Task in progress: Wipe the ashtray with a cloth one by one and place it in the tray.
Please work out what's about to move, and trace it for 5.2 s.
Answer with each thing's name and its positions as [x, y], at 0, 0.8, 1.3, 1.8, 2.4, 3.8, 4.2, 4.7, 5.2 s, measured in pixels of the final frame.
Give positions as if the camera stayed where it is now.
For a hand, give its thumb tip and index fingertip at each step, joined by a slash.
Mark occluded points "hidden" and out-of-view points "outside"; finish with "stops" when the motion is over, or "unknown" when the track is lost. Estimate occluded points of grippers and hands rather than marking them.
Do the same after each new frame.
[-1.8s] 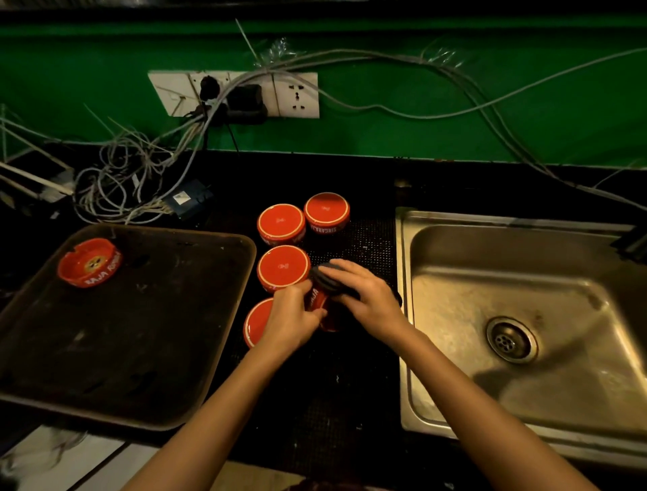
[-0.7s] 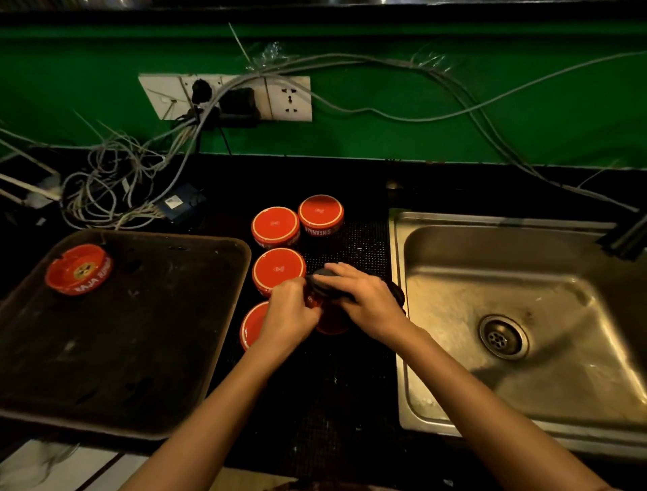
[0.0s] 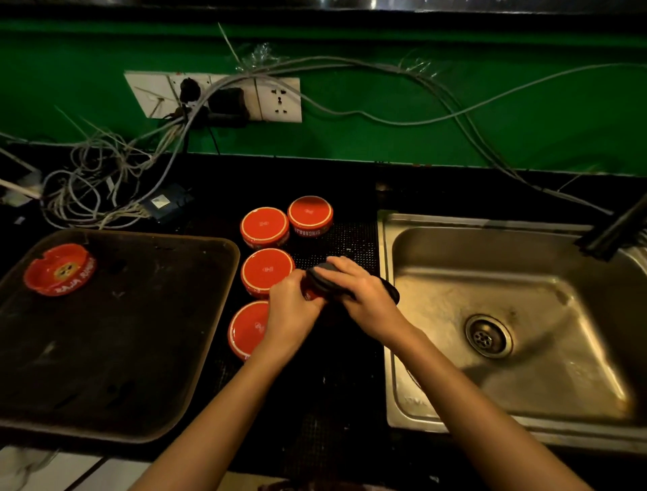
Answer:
red ashtray: [317, 297] [313, 302] [319, 295] [311, 297] [315, 288] [317, 295] [325, 287] [330, 279] [335, 275]
dark cloth: [329, 280] [331, 275] [341, 271] [333, 273] [340, 267] [332, 274] [372, 323] [364, 319] [330, 297]
left hand: [324, 299]/[315, 280] [315, 300]/[310, 282] [319, 295]/[307, 269] [312, 293]/[299, 268] [311, 294]/[299, 269] [312, 297]/[315, 288] [309, 293]/[316, 295] [313, 277]/[312, 283] [324, 278]/[321, 292]
right hand: [343, 295]/[322, 264] [328, 293]/[318, 265] [339, 289]/[331, 260] [330, 287]/[324, 261] [338, 282]/[331, 256] [328, 285]/[335, 250] [316, 323]/[314, 290] [315, 312]/[315, 291] [324, 305]/[326, 287]

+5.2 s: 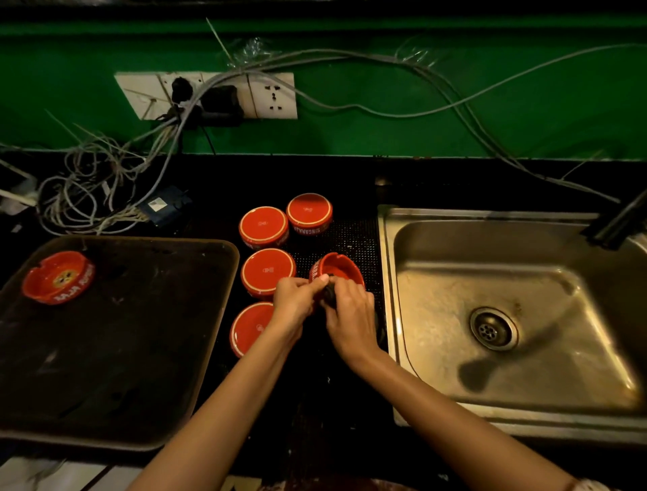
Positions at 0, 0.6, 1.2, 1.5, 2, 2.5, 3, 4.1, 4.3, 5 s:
red ashtray: [337, 273] [332, 275] [340, 286] [347, 279] [341, 283] [342, 282] [340, 284] [329, 286] [335, 280] [328, 281]
dark cloth: [332, 296] [324, 287] [376, 300] [392, 319] [349, 307] [346, 319] [345, 311] [347, 290] [369, 292] [361, 279]
left hand: [326, 277]/[322, 291] [315, 274]/[320, 279] [325, 281]/[331, 279] [334, 287]/[338, 289] [329, 291]/[329, 285] [329, 290]/[323, 279] [327, 288]/[326, 279] [318, 283]/[314, 282] stops
right hand: [326, 304]/[327, 286] [336, 314]/[325, 293] [347, 318]/[338, 304] [347, 312]/[339, 294] [343, 314]/[333, 298] [343, 315]/[331, 292] [341, 315]/[338, 298] [352, 285]/[341, 265] [322, 306]/[319, 284] [324, 305]/[332, 280]

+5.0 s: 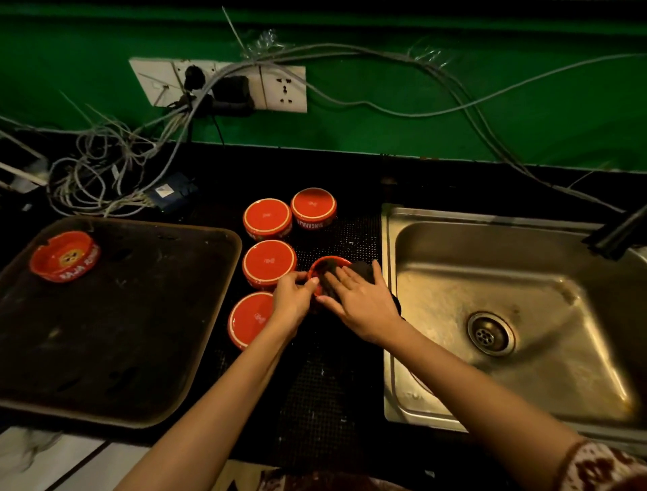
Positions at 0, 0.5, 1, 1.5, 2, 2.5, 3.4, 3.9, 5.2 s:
red ashtray: [328, 275] [339, 276] [337, 275] [336, 274] [304, 272] [201, 277] [124, 257] [129, 252] [129, 252]
dark cloth: [360, 274] [375, 306] [387, 319] [392, 318] [324, 277] [249, 262] [156, 259] [220, 233] [302, 250]
left hand: [315, 279]/[313, 278] [317, 271]/[316, 265] [325, 286]/[322, 275] [327, 287]/[313, 269] [288, 276]/[281, 273] [187, 288]/[185, 291] [109, 263]/[107, 275] [182, 250]/[178, 245] [275, 257]/[271, 245]
right hand: [321, 297]/[331, 274] [323, 319]/[323, 291] [336, 314]/[327, 295] [337, 310]/[328, 294] [339, 294]/[326, 271] [268, 276]/[251, 254] [174, 262]/[154, 243] [229, 237]/[219, 221] [310, 257]/[305, 236]

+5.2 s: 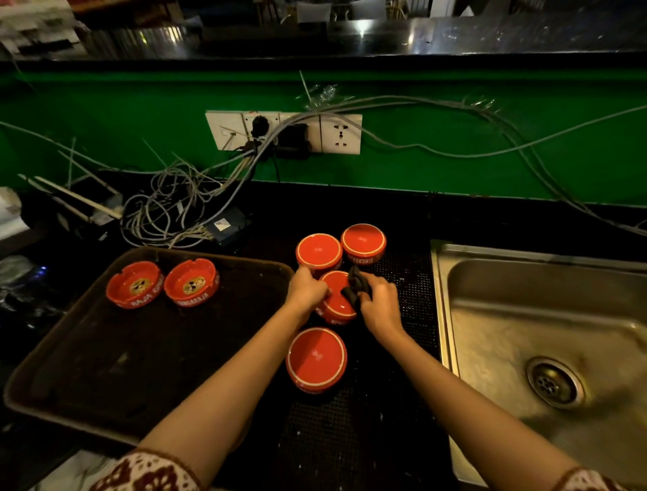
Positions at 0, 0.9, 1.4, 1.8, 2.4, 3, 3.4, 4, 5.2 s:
red ashtray: [336, 297] [345, 299] [347, 302] [366, 336] [365, 338] [373, 354] [367, 351] [379, 360] [381, 335]
dark cloth: [356, 285] [360, 286] [355, 278] [366, 298] [381, 310] [375, 326] [376, 327] [388, 321] [406, 327]
left hand: [331, 292]/[326, 280] [337, 295]/[340, 291] [348, 301]/[346, 297] [376, 327]/[368, 308] [379, 350]/[362, 317] [378, 347]/[365, 325] [374, 361]/[362, 337] [381, 341]/[372, 320] [378, 341]/[375, 337]
right hand: [364, 293]/[358, 272] [361, 299]/[360, 280] [362, 288]/[356, 273] [377, 309]/[363, 295] [382, 327]/[370, 302] [390, 343]/[371, 314] [389, 342]/[370, 317] [396, 338]/[379, 308] [402, 346]/[403, 320]

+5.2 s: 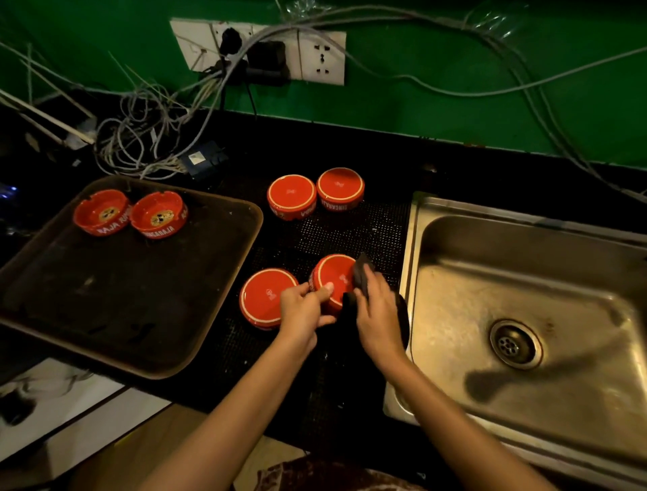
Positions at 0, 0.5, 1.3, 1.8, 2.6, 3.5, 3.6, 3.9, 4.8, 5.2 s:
red ashtray: [335, 281] [330, 275] [330, 277] [333, 278] [334, 276] [335, 265] [337, 268] [344, 278] [347, 280] [351, 283]
dark cloth: [362, 276] [365, 280] [355, 280] [363, 274] [359, 274] [333, 285] [329, 290] [362, 287] [383, 308] [388, 303]
left hand: [331, 288]/[331, 284] [328, 278]/[328, 286] [329, 266]/[327, 276] [335, 271]/[327, 266] [337, 278]/[324, 248] [322, 267]/[313, 268] [322, 276]/[325, 281] [325, 268]/[329, 266] [322, 289]/[329, 281] [328, 285]/[329, 269]
right hand: [355, 295]/[362, 269] [334, 282]/[330, 259] [357, 278]/[353, 260] [376, 273]/[365, 253] [347, 270]/[342, 263] [332, 300]/[324, 281] [331, 303]/[323, 284] [357, 310]/[348, 302] [339, 324]/[333, 308] [345, 324]/[339, 308]

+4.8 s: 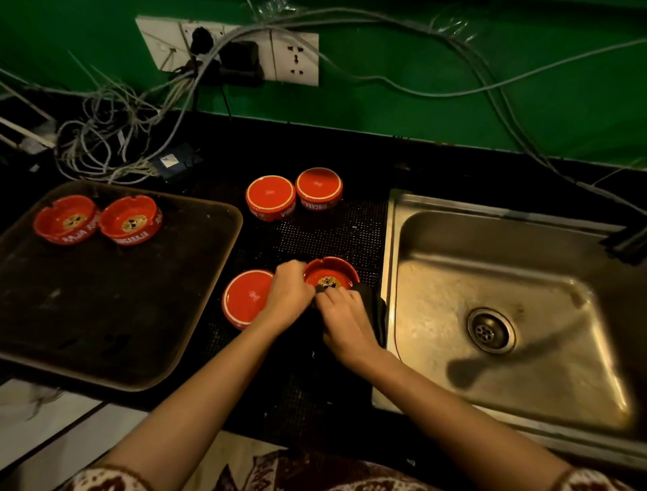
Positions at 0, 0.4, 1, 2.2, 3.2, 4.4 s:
red ashtray: [331, 277] [335, 279] [328, 280] [332, 284] [327, 291] [247, 247]
dark cloth: [367, 303] [371, 297] [326, 286] [370, 295] [355, 291] [364, 294]
left hand: [306, 287]/[313, 279] [312, 283]/[312, 267] [310, 280]/[314, 271] [307, 282]/[316, 262] [306, 294]/[308, 261] [217, 257]/[218, 224]
right hand: [324, 321]/[318, 305] [330, 320]/[324, 305] [318, 301]/[316, 280] [311, 314]/[322, 307] [350, 315]/[335, 305] [287, 275]/[298, 255]

